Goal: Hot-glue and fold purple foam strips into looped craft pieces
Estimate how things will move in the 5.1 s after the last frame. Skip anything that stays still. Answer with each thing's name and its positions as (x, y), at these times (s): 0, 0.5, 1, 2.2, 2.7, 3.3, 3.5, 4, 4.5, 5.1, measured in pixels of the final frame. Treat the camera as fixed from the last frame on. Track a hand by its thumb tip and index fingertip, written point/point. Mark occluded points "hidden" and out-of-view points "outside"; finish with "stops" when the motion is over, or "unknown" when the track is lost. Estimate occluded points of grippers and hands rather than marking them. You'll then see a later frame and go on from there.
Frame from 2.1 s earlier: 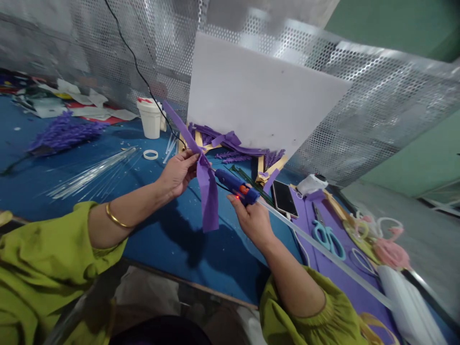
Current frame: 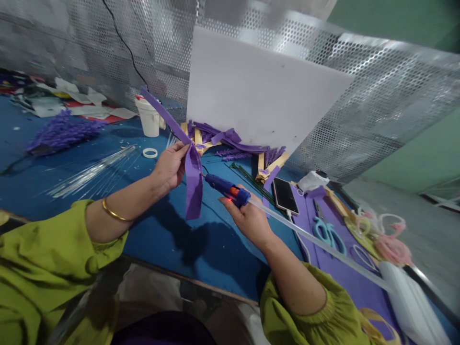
long purple foam strip: (185, 140) (181, 138) (192, 146) (198, 163) (198, 167) (219, 174) (226, 172) (225, 180) (226, 184) (225, 188)
blue hot glue gun: (229, 190) (227, 190) hidden (243, 195) stops
left hand: (191, 146)/(192, 144) (189, 144)/(188, 144) (195, 150)/(194, 150) (218, 173)/(213, 171) (217, 175)/(213, 173) (218, 176)/(217, 179) (227, 183)/(218, 193) (222, 182)/(219, 186) (224, 188)/(225, 188) (226, 190)/(226, 190)

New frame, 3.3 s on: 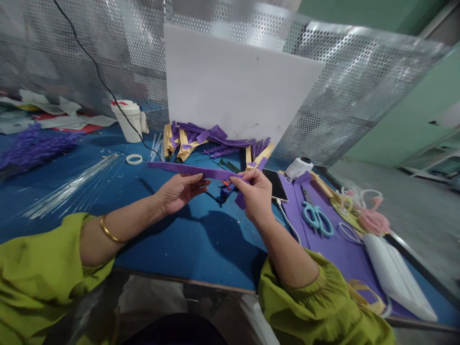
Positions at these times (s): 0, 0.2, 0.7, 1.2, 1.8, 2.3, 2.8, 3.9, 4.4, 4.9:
long purple foam strip: (205, 172) (211, 169) (211, 178) (212, 181) (211, 186) (211, 185) (212, 186) (212, 186) (211, 183) (211, 177)
left hand: (205, 175)/(204, 177) (212, 181)/(205, 191) (207, 179)/(206, 184) (211, 185)/(212, 186) (212, 188)/(213, 187) (211, 187)/(212, 187) (212, 188)/(213, 186) (212, 187)/(211, 187) (210, 183)/(208, 186) (207, 180)/(204, 182)
right hand: (232, 176)/(244, 182) (234, 175)/(247, 181) (228, 179)/(242, 185) (223, 184)/(236, 190) (218, 187)/(231, 193) (218, 189)/(226, 193) (218, 190)/(223, 194) (220, 190)/(223, 195) (228, 183)/(232, 188) (238, 176)/(243, 181)

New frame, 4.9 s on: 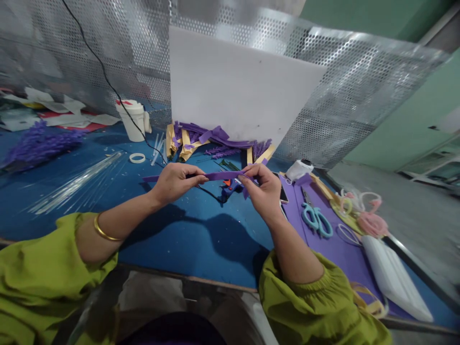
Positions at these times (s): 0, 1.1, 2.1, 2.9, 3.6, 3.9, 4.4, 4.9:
long purple foam strip: (214, 176) (218, 173) (223, 166) (205, 159) (174, 168) (172, 174) (149, 167) (147, 169)
left hand: (209, 179)/(206, 181) (205, 178)/(201, 182) (198, 172)/(193, 176) (192, 154)/(188, 163) (212, 178)/(209, 178) (205, 173)/(202, 172) (194, 159)/(192, 160) (195, 160)/(194, 160)
right hand: (240, 176)/(245, 181) (252, 172)/(256, 175) (271, 167)/(273, 171) (243, 174)/(248, 178) (223, 189)/(218, 186) (229, 184)/(227, 185) (234, 178)/(239, 188) (227, 187)/(233, 194)

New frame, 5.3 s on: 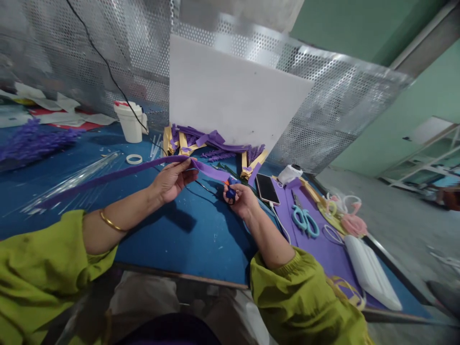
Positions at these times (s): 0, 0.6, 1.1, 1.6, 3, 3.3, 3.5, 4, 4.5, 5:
long purple foam strip: (144, 166) (148, 166) (152, 168) (156, 170) (154, 171) (155, 171) (155, 170) stops
blue hot glue gun: (231, 187) (246, 169) (235, 175) (220, 182) (220, 183) (221, 183) (222, 183) (224, 182) (224, 181) (227, 179)
right hand: (229, 186)/(231, 185) (236, 173)/(237, 172) (226, 186)/(224, 184) (215, 193)/(217, 189) (215, 192)/(218, 191) (216, 192)/(220, 191) (215, 191)/(221, 191) (217, 190)/(222, 191) (217, 189)/(223, 191) (219, 187)/(226, 191)

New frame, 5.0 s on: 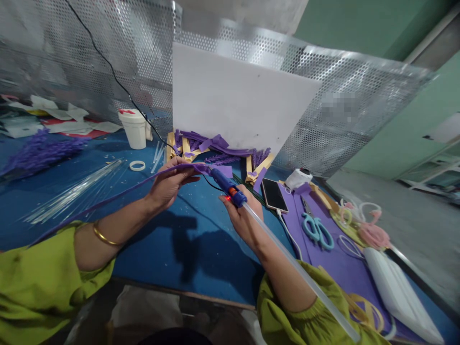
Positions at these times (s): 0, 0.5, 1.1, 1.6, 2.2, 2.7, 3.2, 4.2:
long purple foam strip: (151, 177) (149, 178) (146, 177) (143, 174) (151, 182) (151, 185) (153, 194) (149, 208)
blue hot glue gun: (229, 188) (230, 186) (230, 186) (246, 177) (235, 201) (222, 187) stops
left hand: (197, 169)/(191, 169) (195, 166)/(188, 167) (191, 162)/(184, 164) (189, 160)/(182, 161) (200, 173)/(196, 173) (202, 176)/(195, 176) (220, 207)/(213, 202) (214, 199)/(213, 197)
right hand: (221, 195)/(229, 199) (223, 193)/(231, 198) (223, 194)/(230, 199) (241, 179)/(232, 189) (225, 196)/(227, 200) (224, 195)/(229, 177) (232, 188)/(232, 192) (230, 185)/(235, 190)

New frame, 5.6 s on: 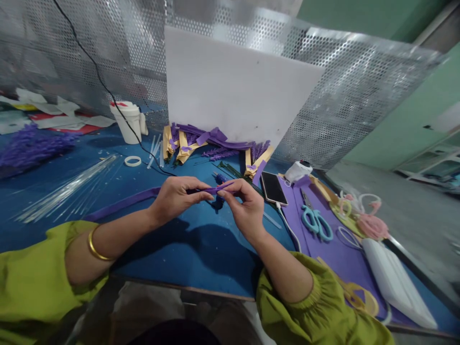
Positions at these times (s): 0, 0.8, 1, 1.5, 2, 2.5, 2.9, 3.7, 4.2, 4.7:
long purple foam strip: (144, 195) (138, 199) (138, 198) (141, 199) (139, 195) (139, 198) (140, 197) (140, 198) (126, 201) (138, 199)
left hand: (213, 195)/(214, 193) (212, 194)/(211, 194) (212, 193)/(211, 194) (211, 186)/(209, 178) (210, 188)/(209, 185) (212, 192)/(213, 183) (201, 172)/(200, 182) (205, 178)/(203, 186) (188, 159)/(182, 162) (211, 195)/(211, 198)

